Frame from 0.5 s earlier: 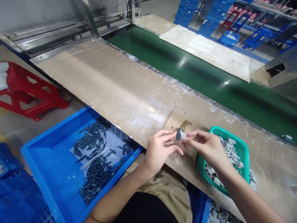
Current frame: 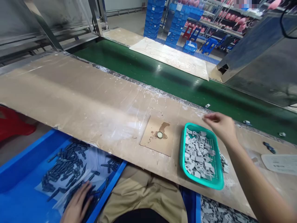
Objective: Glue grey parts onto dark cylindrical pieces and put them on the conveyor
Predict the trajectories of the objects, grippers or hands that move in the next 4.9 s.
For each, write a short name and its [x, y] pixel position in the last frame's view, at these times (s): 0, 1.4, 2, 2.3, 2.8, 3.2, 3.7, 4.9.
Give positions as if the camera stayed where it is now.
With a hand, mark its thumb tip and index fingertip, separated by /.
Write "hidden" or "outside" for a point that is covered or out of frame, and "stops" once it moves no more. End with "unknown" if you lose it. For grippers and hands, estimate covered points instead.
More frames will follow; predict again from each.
dark cylindrical piece: hidden [99, 209] [145, 155] [150, 155] [166, 118] [251, 128] stops
small grey part: hidden [156, 138] [160, 153] [159, 156] [170, 119] [254, 129] stops
small grey part: hidden hidden hidden hidden hidden hidden [190, 131] [165, 142]
left hand: [91, 195]/[94, 184] [106, 213]/[107, 203] [158, 156]/[151, 149] [163, 158]/[154, 154] [142, 149]/[139, 140] [92, 202]/[93, 197] [93, 200]/[90, 203] [146, 155]/[147, 149]
right hand: [202, 120]/[203, 118] [163, 138]/[160, 136] [164, 157]/[166, 150] [163, 159]/[165, 152] [173, 121]/[174, 119] [197, 126]/[196, 124] [190, 133]/[190, 131] [165, 144]/[165, 139]

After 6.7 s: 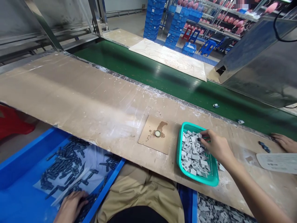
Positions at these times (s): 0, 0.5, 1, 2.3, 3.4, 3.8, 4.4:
dark cylindrical piece: hidden hidden hidden [152, 146] [212, 119] stops
small grey part: hidden [192, 134] [172, 132] [149, 149] [213, 119] stops
dark cylindrical piece: hidden hidden hidden hidden hidden [74, 193] [105, 189]
small grey part: hidden hidden hidden hidden hidden [197, 136] [157, 135]
right hand: [201, 138]/[201, 136] [193, 136]/[197, 137] [176, 133]/[173, 129] [159, 148]/[159, 144] [198, 140]/[187, 139] [195, 136]/[193, 132] [160, 136]/[158, 134]

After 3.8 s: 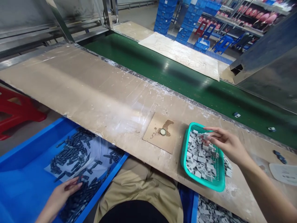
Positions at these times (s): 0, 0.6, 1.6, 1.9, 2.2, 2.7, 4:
dark cylindrical piece: [80, 180] [107, 180] [127, 151] [172, 112] [200, 103] [253, 121] [253, 121]
small grey part: [206, 137] [153, 133] [135, 152] [174, 113] [202, 103] [257, 122] [257, 122]
left hand: [83, 181]/[83, 179] [115, 182]/[119, 178] [163, 150]/[162, 144] [143, 140]/[141, 130] [93, 157]/[89, 151] [87, 187]/[90, 180] [110, 162]/[111, 159]
right hand: [204, 137]/[201, 132] [166, 134]/[164, 132] [164, 151]/[167, 146] [179, 115]/[181, 112] [203, 104]/[203, 104] [197, 136]/[197, 136] [164, 133]/[162, 131]

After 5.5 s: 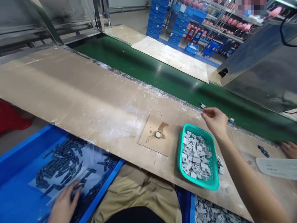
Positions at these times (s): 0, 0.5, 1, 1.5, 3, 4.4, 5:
dark cylindrical piece: hidden hidden [78, 190] [100, 176] [154, 149] [157, 153] [177, 165]
small grey part: hidden hidden [196, 138] [161, 135] [159, 152] [159, 160] [176, 177]
right hand: [203, 113]/[203, 111] [194, 140]/[192, 141] [194, 140]/[193, 137] [163, 137]/[160, 134] [158, 157]/[161, 153] [161, 160]/[153, 145] [184, 191]/[169, 167]

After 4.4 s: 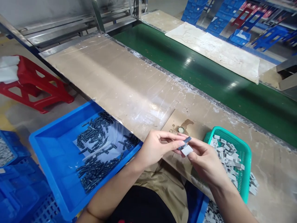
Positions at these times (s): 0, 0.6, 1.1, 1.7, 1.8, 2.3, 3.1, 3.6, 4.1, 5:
dark cylindrical piece: [184, 143] [213, 157] [213, 158] [188, 147] [188, 147] [186, 153] [169, 142] [165, 140] [202, 143] [292, 188]
small grey part: [187, 150] [210, 168] [208, 169] [194, 151] [194, 150] [192, 159] [199, 156] [194, 154] [241, 183] [293, 218]
left hand: [187, 145]/[188, 140] [213, 178]/[214, 142] [204, 170]/[211, 147] [192, 154]/[192, 146] [192, 154]/[194, 150] [188, 156]/[185, 165] [168, 132]/[172, 151] [161, 129]/[168, 146] [209, 148]/[207, 146] [117, 127]/[104, 111]
right hand: [188, 151]/[179, 136] [221, 183]/[199, 158] [221, 184]/[194, 161] [194, 153]/[191, 147] [195, 152]/[195, 144] [187, 156]/[191, 169] [214, 149]/[193, 164] [207, 155]/[185, 157] [247, 190]/[233, 173] outside/[274, 204]

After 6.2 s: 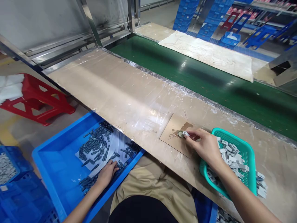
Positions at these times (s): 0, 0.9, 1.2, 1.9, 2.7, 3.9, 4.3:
small grey part: [186, 134] [185, 132] [189, 141] [181, 153] [241, 107] [280, 123] [280, 123]
dark cylindrical piece: hidden [155, 153] [170, 144] [176, 150] [245, 105] [276, 121] [276, 121]
dark cylindrical piece: hidden hidden hidden hidden hidden [116, 160] [127, 160]
right hand: [187, 135]/[186, 133] [187, 133]/[187, 131] [190, 142]/[189, 137] [187, 155]/[185, 150] [242, 109]/[241, 108] [227, 142]/[222, 142] [219, 145]/[217, 141]

